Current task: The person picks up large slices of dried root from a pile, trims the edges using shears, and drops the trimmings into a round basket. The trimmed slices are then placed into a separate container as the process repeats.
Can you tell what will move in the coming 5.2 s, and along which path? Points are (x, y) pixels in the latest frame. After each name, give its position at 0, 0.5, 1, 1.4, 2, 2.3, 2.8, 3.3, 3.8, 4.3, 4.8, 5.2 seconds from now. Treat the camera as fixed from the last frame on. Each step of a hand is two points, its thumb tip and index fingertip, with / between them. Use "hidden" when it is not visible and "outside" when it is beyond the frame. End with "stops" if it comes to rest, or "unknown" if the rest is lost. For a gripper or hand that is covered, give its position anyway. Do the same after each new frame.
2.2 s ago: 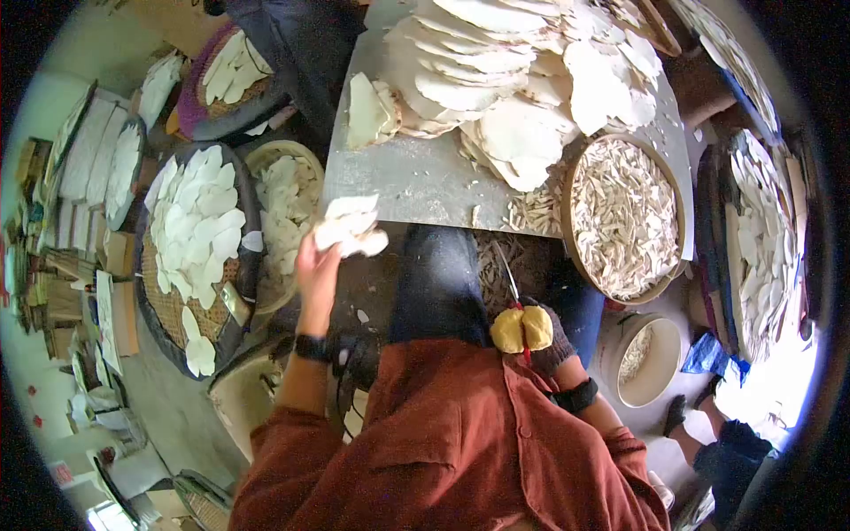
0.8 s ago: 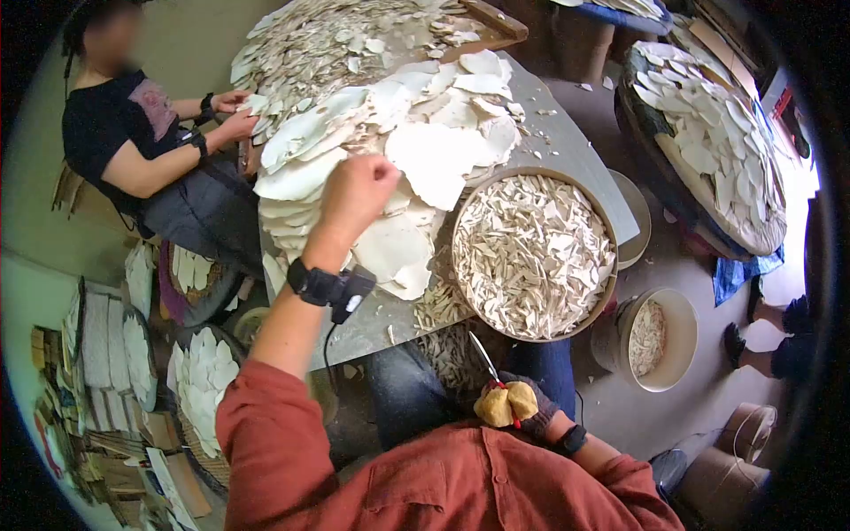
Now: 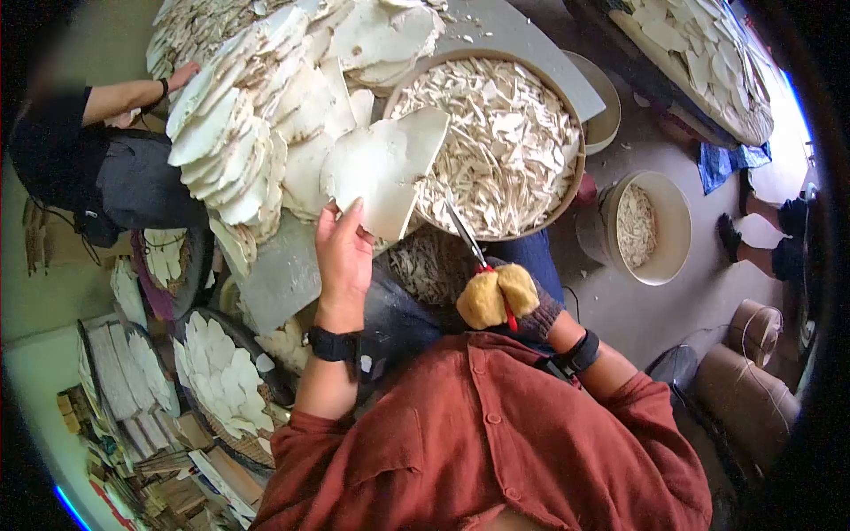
shears with yellow padded red handles: (487, 272) (480, 285) (489, 283) (508, 268) (497, 284) (496, 291) (491, 267) (480, 274) (440, 275) (497, 232) (488, 241) (502, 237)
large white dried root slice: (381, 167) (386, 194) (401, 187) (456, 183) (449, 209) (399, 192) (418, 203) (399, 205) (315, 248) (383, 253) (383, 266) (400, 269)
left hand: (358, 203)/(353, 187) (385, 238)/(368, 217) (394, 229)/(382, 206) (410, 161)/(408, 138) (426, 227)/(425, 206) (367, 212)/(354, 183) (413, 240)/(396, 208) (400, 244)/(383, 212) (314, 289)/(299, 251) (346, 331)/(361, 286) (410, 312)/(413, 299) (341, 295)/(357, 273)
right hand: (493, 282)/(482, 276) (489, 293)/(479, 288) (494, 292)/(483, 284) (510, 278)/(498, 268) (498, 296)/(492, 287) (498, 304)/(494, 294) (492, 291)/(480, 280) (489, 284)/(475, 278) (455, 285)/(432, 288) (455, 297)/(441, 273) (451, 309)/(440, 270) (473, 288)/(463, 255)

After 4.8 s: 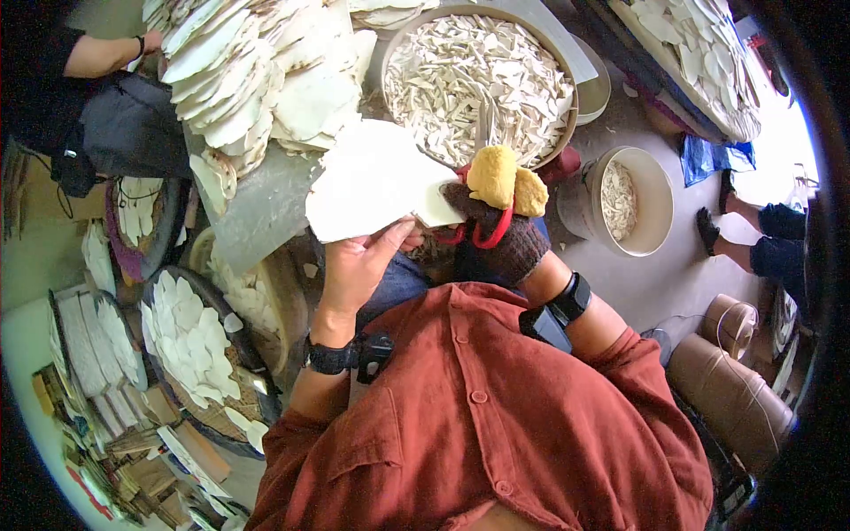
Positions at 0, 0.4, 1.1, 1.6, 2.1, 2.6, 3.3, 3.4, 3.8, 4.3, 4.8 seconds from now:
shears with yellow padded red handles: (491, 157) (501, 164) (468, 184) (468, 195) (462, 202) (461, 204) (467, 204) (465, 206) (469, 204) (476, 198) (487, 200)
large white dried root slice: (379, 179) (394, 193) (386, 156) (381, 154) (368, 151) (376, 151) (384, 148) (385, 147) (395, 149) (398, 136) (425, 137)
left hand: (407, 224)/(411, 211) (332, 204)/(350, 187) (387, 190)/(354, 164) (373, 174)/(340, 150) (359, 173)/(325, 145) (362, 174)/(330, 137) (368, 170)/(340, 123) (368, 169)/(339, 122) (374, 172)/(348, 121) (371, 170)/(332, 145) (390, 159)/(361, 127)
right hand: (449, 227)/(440, 184) (469, 212)/(460, 180) (458, 214)/(449, 199) (458, 233)/(458, 213) (453, 229)/(449, 220) (455, 234)/(450, 222) (463, 224)/(456, 223) (462, 225)/(455, 224) (455, 232)/(454, 219) (466, 223)/(461, 216) (480, 225)/(466, 216)

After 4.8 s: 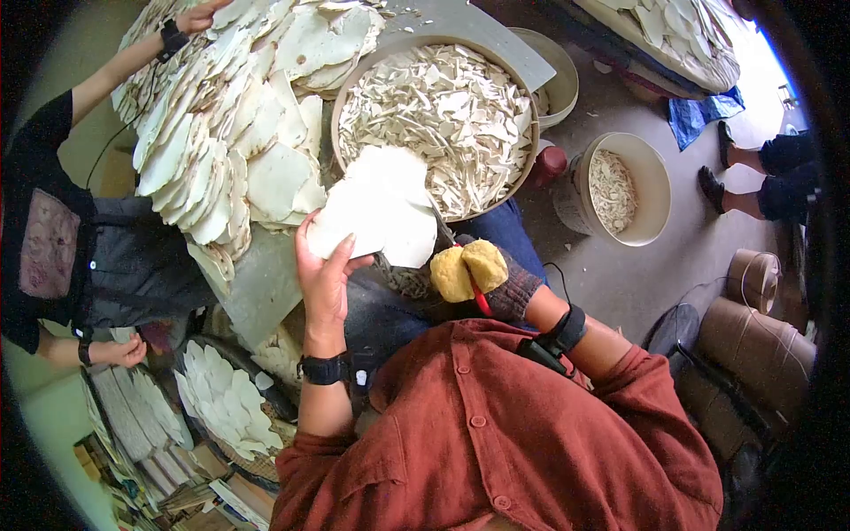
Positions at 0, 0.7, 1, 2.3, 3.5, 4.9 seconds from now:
shears with yellow padded red handles: (458, 247) (451, 251) (453, 251) (460, 255) (465, 251) (442, 263)
large white dried root slice: (379, 206) (365, 206) (365, 208) (363, 214) (382, 214) (349, 228)
left hand: (349, 239)/(318, 210) (343, 235)/(298, 227) (364, 234)/(349, 214) (342, 228)/(343, 226) (361, 227)/(362, 220) (331, 257)/(313, 237)
right hand: (455, 273)/(441, 268) (449, 276)/(441, 265) (452, 272)/(444, 260) (473, 279)/(457, 271) (464, 283)/(453, 270) (440, 290)/(436, 284)

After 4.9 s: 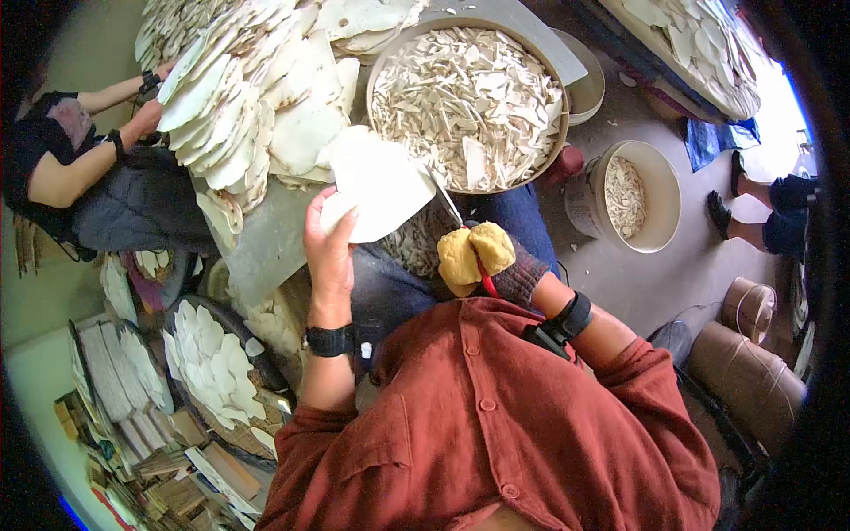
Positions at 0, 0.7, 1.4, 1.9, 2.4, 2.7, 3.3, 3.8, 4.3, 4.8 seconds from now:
shears with yellow padded red handles: (465, 232) (468, 227) (473, 227) (469, 229) (462, 228) (470, 228) (472, 210) (475, 221) (478, 202) (485, 205)
large white dried root slice: (377, 185) (397, 186) (405, 191) (362, 162) (374, 150) (375, 149) (392, 205) (374, 197) (410, 258) (395, 212)
left hand: (355, 211)/(338, 190) (369, 202)/(356, 178) (377, 206)/(368, 176) (328, 191)/(329, 183) (345, 186)/(352, 180) (341, 180)/(349, 170) (370, 231)/(354, 200) (347, 211)/(322, 194) (393, 227)/(392, 187) (377, 233)/(362, 208)
right hand: (460, 258)/(457, 252) (467, 249)/(461, 246) (470, 247)/(459, 242) (477, 247)/(469, 248) (465, 252)/(463, 242) (476, 249)/(465, 241) (466, 233)/(458, 230) (469, 250)/(466, 240) (484, 231)/(465, 204) (476, 231)/(462, 206)

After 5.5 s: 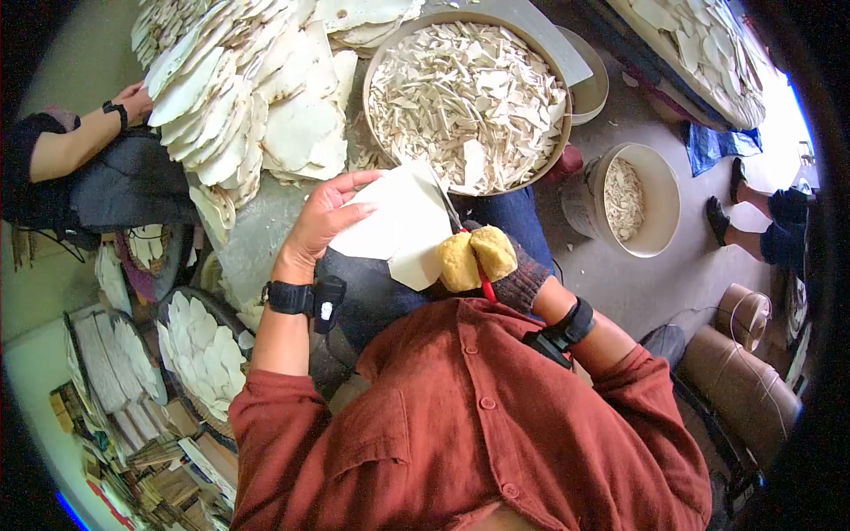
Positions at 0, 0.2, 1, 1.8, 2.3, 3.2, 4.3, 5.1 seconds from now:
shears with yellow padded red handles: (464, 235) (466, 235) (472, 227) (464, 236) (440, 270) (355, 277) (361, 295) (527, 256)
large white dried root slice: (397, 222) (396, 222) (392, 202) (381, 201) (333, 254) (259, 274) hidden hidden
left hand: (372, 208)/(382, 176) (374, 208)/(385, 178) (357, 201)/(325, 171) (364, 189)/(356, 147) (315, 252)/(299, 203) (262, 290)/(254, 270) (140, 298)/(142, 282) (480, 162)/(463, 147)
right hand: (470, 248)/(457, 246) (462, 264)/(455, 257) (465, 254)/(454, 243) (466, 254)/(455, 248) (439, 283)/(437, 288) (370, 277)/(352, 282) (375, 314)/(371, 316) (517, 264)/(509, 253)

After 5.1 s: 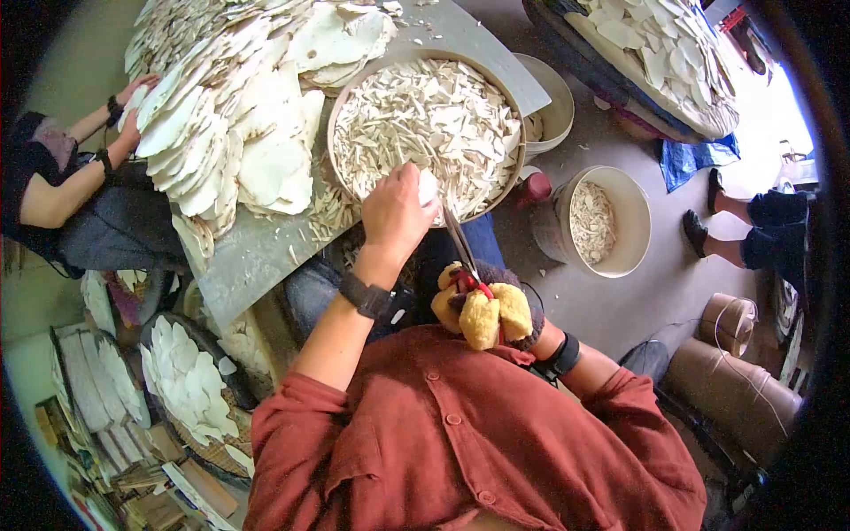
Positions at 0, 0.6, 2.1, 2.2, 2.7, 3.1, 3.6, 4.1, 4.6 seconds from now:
shears with yellow padded red handles: (475, 283) (435, 254) (358, 287) (356, 290) (377, 285) (387, 285) (400, 283) (411, 282) (391, 295)
small white root offcut: (426, 187) (397, 212) (319, 263) (320, 265) hidden hidden hidden hidden hidden
left hand: (431, 196)/(414, 182) (391, 222)/(381, 205) (306, 266)/(305, 251) (308, 267)/(308, 253) (201, 337)/(188, 328) (139, 451)/(160, 323) (203, 422)/(210, 310) (217, 357)/(222, 254) (215, 336)/(209, 265)
right hand: (466, 291)/(458, 281) (436, 270)/(425, 262) (358, 310)/(353, 305) (356, 315)/(352, 309) (382, 292)/(374, 298) (377, 313)/(385, 312) (401, 304)/(399, 306) (413, 295)/(410, 296) (389, 310)/(394, 306)

